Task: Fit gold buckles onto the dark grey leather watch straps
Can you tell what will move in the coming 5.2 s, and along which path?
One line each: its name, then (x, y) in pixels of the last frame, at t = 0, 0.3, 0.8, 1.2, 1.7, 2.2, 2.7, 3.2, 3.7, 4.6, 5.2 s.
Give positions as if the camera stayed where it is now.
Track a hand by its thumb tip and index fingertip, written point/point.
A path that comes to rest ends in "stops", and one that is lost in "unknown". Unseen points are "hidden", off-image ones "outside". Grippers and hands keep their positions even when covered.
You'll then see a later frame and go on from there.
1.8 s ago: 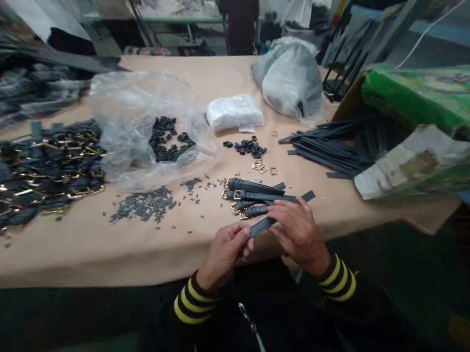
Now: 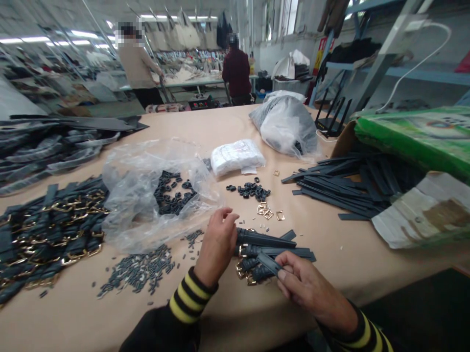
dark grey leather watch strap: (283, 272) (283, 266) (284, 260) (281, 283) (278, 283) (279, 273) (300, 246) (314, 254) (302, 273) (302, 276) (290, 305)
small dark keeper loop: hidden (247, 187) (249, 230) (257, 268) (262, 277) (276, 271) hidden hidden hidden hidden hidden
gold buckle: (261, 211) (261, 211) (261, 211) (261, 211) (261, 211) (261, 211) (262, 208) (264, 205) (279, 264) (273, 273) (265, 285)
left hand: (234, 225)/(241, 219) (247, 196)/(249, 198) (249, 231)/(245, 233) (259, 272)/(256, 270) (267, 279)/(266, 286) (257, 255)/(260, 260) (260, 208)/(259, 209) (261, 209)/(260, 211) (276, 267)/(283, 274) (275, 283)/(278, 280) (265, 283)/(268, 277)
right hand: (274, 270)/(274, 275) (275, 260)/(276, 272) (278, 256)/(277, 268) (276, 281)/(282, 299) (269, 283)/(267, 282) (276, 272)/(277, 285) (296, 245)/(293, 247) (301, 243)/(299, 246) (286, 260)/(281, 272) (290, 267)/(286, 265) (295, 308)/(288, 303)

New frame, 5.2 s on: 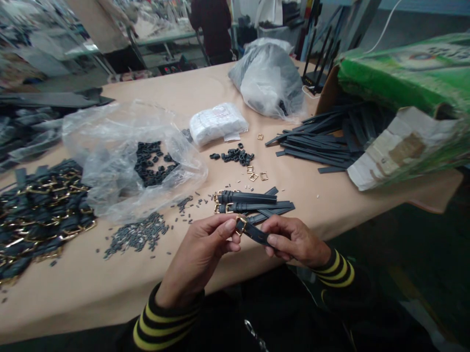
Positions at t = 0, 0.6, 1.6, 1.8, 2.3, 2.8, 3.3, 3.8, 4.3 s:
dark grey leather watch strap: (262, 238) (265, 234) (265, 233) (265, 231) (263, 235) (259, 242) (250, 235) (251, 214) (244, 212)
gold buckle: (241, 226) (257, 233) (256, 230) (255, 232) (253, 237) (245, 241) (228, 227) (226, 221) (217, 224)
small dark keeper loop: hidden hidden hidden hidden hidden hidden hidden (244, 153) (246, 162)
left hand: (239, 223)/(244, 220) (258, 228)/(254, 227) (252, 230)/(253, 228) (252, 229)/(252, 224) (247, 240)/(255, 231) (252, 247)/(246, 247) (238, 225)/(231, 235) (241, 218)/(242, 233) (232, 218)/(233, 228)
right hand: (267, 239)/(262, 238) (259, 236)/(254, 227) (257, 234)/(257, 226) (256, 235)/(262, 229) (255, 241)/(262, 233) (255, 247)/(254, 244) (250, 239)/(251, 245) (245, 182)/(248, 188) (250, 161)/(247, 163)

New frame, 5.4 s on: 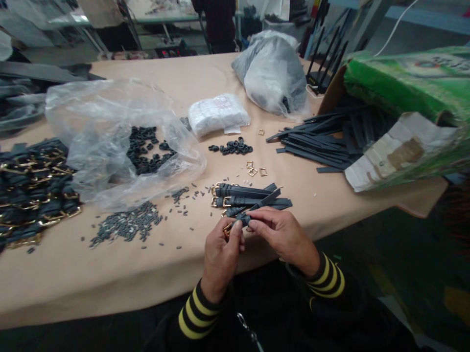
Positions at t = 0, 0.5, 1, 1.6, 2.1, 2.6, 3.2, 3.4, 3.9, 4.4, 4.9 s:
dark grey leather watch strap: (254, 211) (251, 213) (252, 226) (263, 241) (260, 243) (259, 244) (259, 245) (258, 246) (238, 190) hidden hidden
gold buckle: (228, 232) (226, 235) (224, 239) (236, 244) (234, 247) (234, 248) (234, 245) (242, 247) hidden hidden hidden
small dark keeper loop: (245, 220) (244, 226) (234, 231) (258, 240) (254, 242) (254, 244) (252, 244) (253, 244) hidden hidden hidden
bunch of dark grey straps with gold buckles: (246, 198) (246, 198) (246, 198) (246, 198) (246, 198) (246, 198) (246, 198) (246, 198) (243, 205) (247, 200) (250, 210)
left hand: (243, 223)/(244, 231) (242, 228)/(252, 231) (244, 231)/(243, 237) (256, 240)/(252, 250) (252, 242)/(250, 252) (249, 245)/(249, 252) (248, 243)/(248, 247) (254, 242)/(253, 242) (223, 195)/(219, 184) (250, 219)/(237, 190) (245, 212)/(248, 193)
right hand: (250, 223)/(243, 217) (244, 232)/(245, 228) (267, 218)/(258, 199) (264, 249)/(278, 254) (260, 247)/(276, 260) (261, 247)/(273, 262) (258, 246)/(272, 255) (256, 248)/(267, 260) (237, 195)/(241, 188) (252, 218)/(251, 192) (253, 214)/(245, 205)

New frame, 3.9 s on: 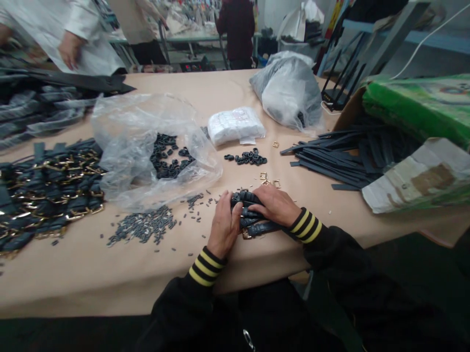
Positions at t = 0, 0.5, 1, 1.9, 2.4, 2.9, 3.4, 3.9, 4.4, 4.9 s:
bunch of dark grey straps with gold buckles: (256, 215) (259, 210) (259, 222) (124, 173) (51, 147) stops
dark grey leather watch strap: hidden hidden hidden hidden hidden hidden hidden (308, 179) (266, 231) (262, 236)
bunch of plain dark grey straps: (325, 160) (325, 160) (325, 160) (325, 160) (325, 160) (325, 160) (326, 156) (319, 169) (315, 173) (315, 173)
left hand: (237, 204)/(233, 193) (262, 231)/(251, 200) (258, 223)/(262, 204) unknown
right hand: (250, 205)/(254, 198) (264, 230)/(264, 203) (265, 225)/(257, 216) (228, 179)/(230, 178) (261, 159)/(262, 161) (235, 162)/(237, 150) (311, 157)/(312, 154) (298, 166)/(294, 167) (257, 222)/(252, 226) (249, 231)/(249, 231)

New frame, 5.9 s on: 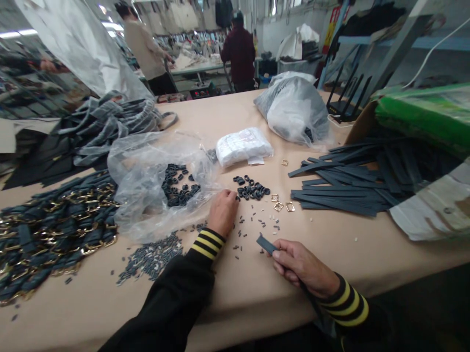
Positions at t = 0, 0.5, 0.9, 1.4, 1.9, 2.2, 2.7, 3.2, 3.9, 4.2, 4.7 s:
dark grey leather watch strap: (283, 261) (290, 252) (292, 256) (290, 265) (286, 267) (287, 271) (285, 276) (284, 261) (316, 241) (314, 242) (299, 257)
small dark keeper loop: (238, 197) (247, 207) (271, 251) (275, 268) (268, 264) (262, 262) (272, 269) (277, 257) hidden hidden hidden
gold buckle: (278, 206) (278, 206) (278, 206) (278, 206) (278, 206) (278, 206) (278, 206) (278, 206) (282, 206) (284, 220) (279, 245)
left hand: (237, 201)/(239, 199) (248, 211)/(251, 215) (272, 253)/(275, 263) (273, 263)/(272, 265) (267, 262)/(267, 258) (260, 257)/(259, 258) (270, 267)/(267, 254) (273, 252)/(276, 260) (280, 207)/(279, 207) (281, 223)/(283, 227) (277, 250)/(279, 250)
right hand: (271, 252)/(271, 256) (279, 239)/(275, 248) (271, 254)/(272, 255) (273, 269)/(273, 270) (273, 261)/(276, 276) (280, 262)/(283, 281) (276, 271)/(278, 284) (275, 256)/(279, 263) (307, 221)/(305, 228) (296, 226)/(295, 230) (282, 248)/(279, 252)

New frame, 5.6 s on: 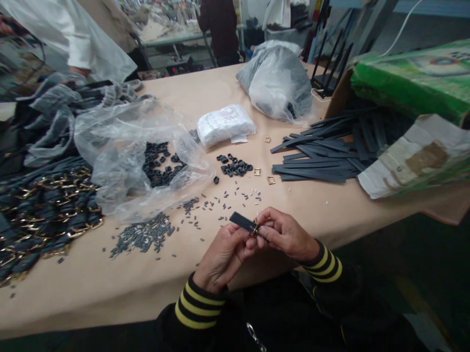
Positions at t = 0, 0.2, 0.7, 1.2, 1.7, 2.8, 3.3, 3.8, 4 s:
dark grey leather watch strap: (264, 234) (266, 229) (263, 230) (263, 231) (266, 229) (248, 233) (236, 214) (231, 212) (234, 208)
gold buckle: (255, 228) (252, 230) (250, 235) (254, 230) (253, 228) (231, 228) (213, 224) stops
small dark keeper loop: (216, 180) (216, 180) (216, 180) (216, 180) (216, 180) (216, 180) (216, 180) (220, 187) (231, 211)
left hand: (254, 226)/(255, 228) (256, 224)/(257, 223) (248, 224)/(251, 228) (251, 225)/(249, 228) (246, 239)/(254, 228) (239, 227)/(237, 234) (226, 220)/(225, 227) stops
right hand: (258, 230)/(257, 227) (257, 229)/(255, 222) (255, 232)/(256, 231) (255, 231)/(261, 228) (255, 229)/(262, 234) (244, 236)/(248, 244) (217, 182)/(221, 186) (222, 191)/(224, 189) (231, 217)/(237, 213)

